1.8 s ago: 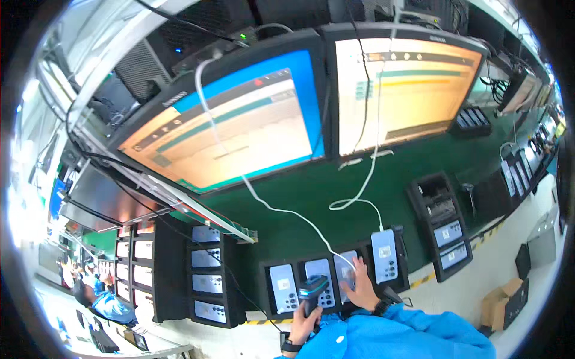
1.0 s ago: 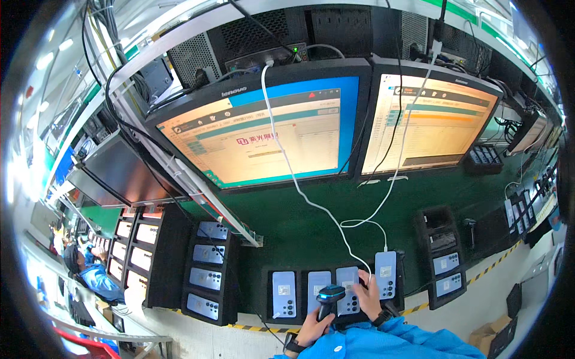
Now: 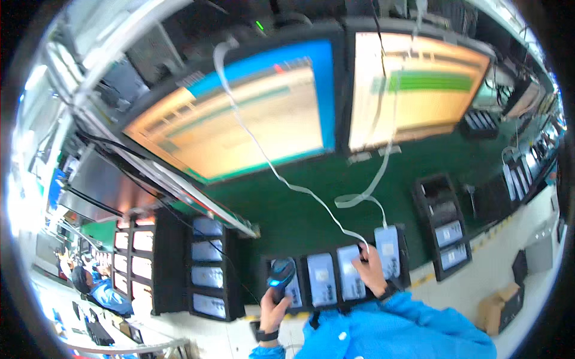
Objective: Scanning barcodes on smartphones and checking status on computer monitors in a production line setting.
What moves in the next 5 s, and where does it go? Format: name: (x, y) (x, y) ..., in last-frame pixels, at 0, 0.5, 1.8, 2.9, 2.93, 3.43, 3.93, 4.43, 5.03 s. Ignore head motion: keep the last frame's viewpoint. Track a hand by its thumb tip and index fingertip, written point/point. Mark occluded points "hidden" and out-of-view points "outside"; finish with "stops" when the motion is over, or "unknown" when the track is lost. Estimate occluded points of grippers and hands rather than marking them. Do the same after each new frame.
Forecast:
blue and black barcode scanner: (280, 278) (259, 262) (253, 266) stops
white USB cable: (274, 171) (290, 151) (253, 147) stops
white USB cable: (389, 148) (389, 148) (376, 147) (423, 157) (424, 157) (405, 156) (431, 148) (392, 152) (396, 168)
black foam tray of phones: (337, 276) (337, 276) (337, 276) (332, 257) (330, 251) (325, 224) stops
light blue smartphone: (351, 272) (354, 276) (352, 267) (350, 243) (348, 237) (334, 205) stops
light blue smartphone: (387, 252) (387, 252) (384, 254) (383, 245) (382, 239) (363, 213) stops
black barcode scanner: (400, 235) (400, 235) (400, 235) (400, 235) (400, 235) (400, 238) (400, 241) (408, 257) (397, 269)
left hand: (289, 296)/(286, 292) (256, 268)/(247, 262) (343, 264)/(339, 253) (268, 282)/(260, 279) (267, 276)/(259, 273) (275, 251)/(274, 246) (294, 273)/(295, 271) (332, 281)/(333, 278) (342, 283)/(343, 280)
right hand: (352, 263)/(360, 249) (360, 253)/(366, 253) (377, 232)/(382, 225) (398, 249)/(407, 251) (396, 243)/(406, 245) (377, 220)/(382, 218) (392, 245)/(402, 242) (404, 259)/(408, 256) (394, 273)/(397, 269)

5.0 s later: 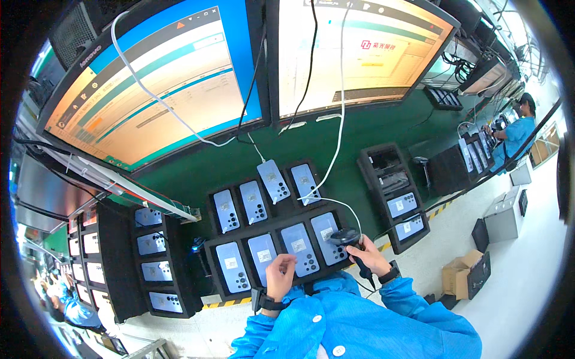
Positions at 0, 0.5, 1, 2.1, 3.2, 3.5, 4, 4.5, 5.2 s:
white USB cable: (341, 135) (352, 125) (335, 115) (324, 136) (337, 143) (313, 121) (321, 120) stops
black barcode scanner: (350, 244) (353, 240) (362, 215) (352, 209) (352, 209) hidden hidden hidden hidden
light blue smartphone: (328, 237) (328, 237) (328, 237) (328, 237) (341, 244) (326, 227) (330, 223) stops
left hand: (293, 262)/(293, 258) (291, 260)/(292, 257) (285, 261)/(285, 257) (297, 251)/(297, 248) (331, 243)/(327, 231) (302, 262)/(295, 254) (297, 300)/(293, 297) (266, 334)/(266, 331) (249, 322)/(250, 319)
right hand: (347, 248)/(351, 243) (348, 245)/(348, 238) (352, 218)/(356, 215) (321, 229)/(332, 215) (343, 231)/(342, 228) (323, 211)/(322, 194) (355, 263)/(358, 242) (329, 277)/(329, 267) (316, 265)/(316, 262)

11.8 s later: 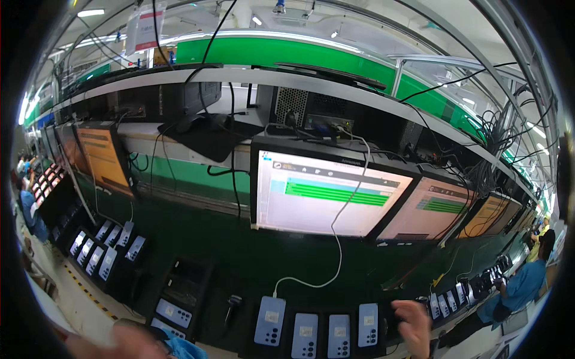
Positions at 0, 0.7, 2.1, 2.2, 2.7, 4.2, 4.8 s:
white USB cable: (333, 226) (333, 226) (338, 228) (348, 221) (335, 233) (348, 215) (348, 215)
black barcode scanner: (232, 310) (232, 310) (229, 314) (221, 307) (284, 349) hidden hidden
right hand: (419, 341)/(414, 314) (292, 322)/(296, 309) (290, 350)/(298, 344) (303, 340)/(309, 338) (314, 329)/(310, 326) (322, 329)/(318, 327) (328, 324)/(325, 316)

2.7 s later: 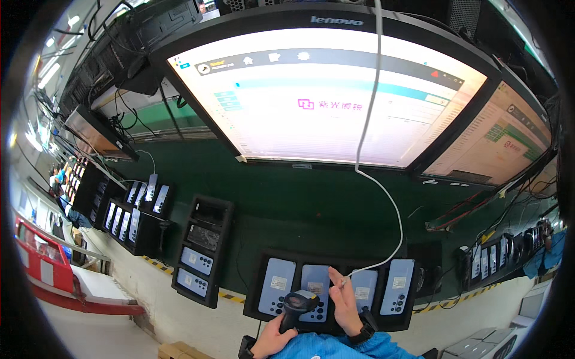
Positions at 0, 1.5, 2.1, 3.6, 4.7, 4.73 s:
white USB cable: (358, 169) (370, 146) stops
black barcode scanner: (296, 307) hidden hidden (254, 247) stops
light blue smartphone: (314, 289) hidden hidden (318, 274) (325, 271) (325, 271)
black barcode scanner: hidden hidden hidden (419, 280) (387, 309) (389, 309)
left hand: (294, 330)/(294, 320) (324, 300)/(324, 294) (320, 271)/(319, 278) (318, 291)/(319, 277) (329, 292)/(331, 276) (329, 292)/(331, 277)
right hand: (334, 286)/(332, 280) (340, 292)/(337, 288) (351, 283)/(351, 270) (395, 274)/(403, 271) (384, 318)/(402, 304) (387, 318)/(404, 305)

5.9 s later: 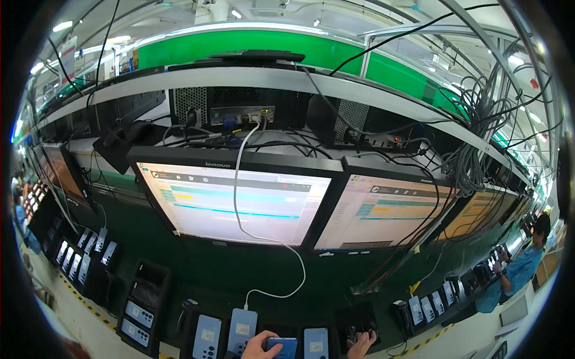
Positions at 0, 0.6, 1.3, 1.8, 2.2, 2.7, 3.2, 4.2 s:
light blue smartphone: (84, 268) (84, 268) (84, 268) (84, 268) (84, 268) (84, 268) (84, 268) (100, 280)
black barcode scanner: (351, 335) (337, 333) hidden hidden hidden hidden hidden hidden
light blue smartphone: (282, 347) (287, 358) (285, 348) (283, 342) (283, 342) (283, 342) hidden hidden
black USB cable: hidden (318, 309) (300, 300) hidden hidden hidden hidden hidden
left hand: (281, 347)/(276, 338) outside/(291, 352) (263, 348)/(256, 336) outside unknown
right hand: (360, 335)/(359, 332) (305, 349)/(305, 345) (293, 331)/(293, 325) (298, 329)/(307, 306) outside outside (116, 345)/(119, 343) (106, 264)/(111, 266)

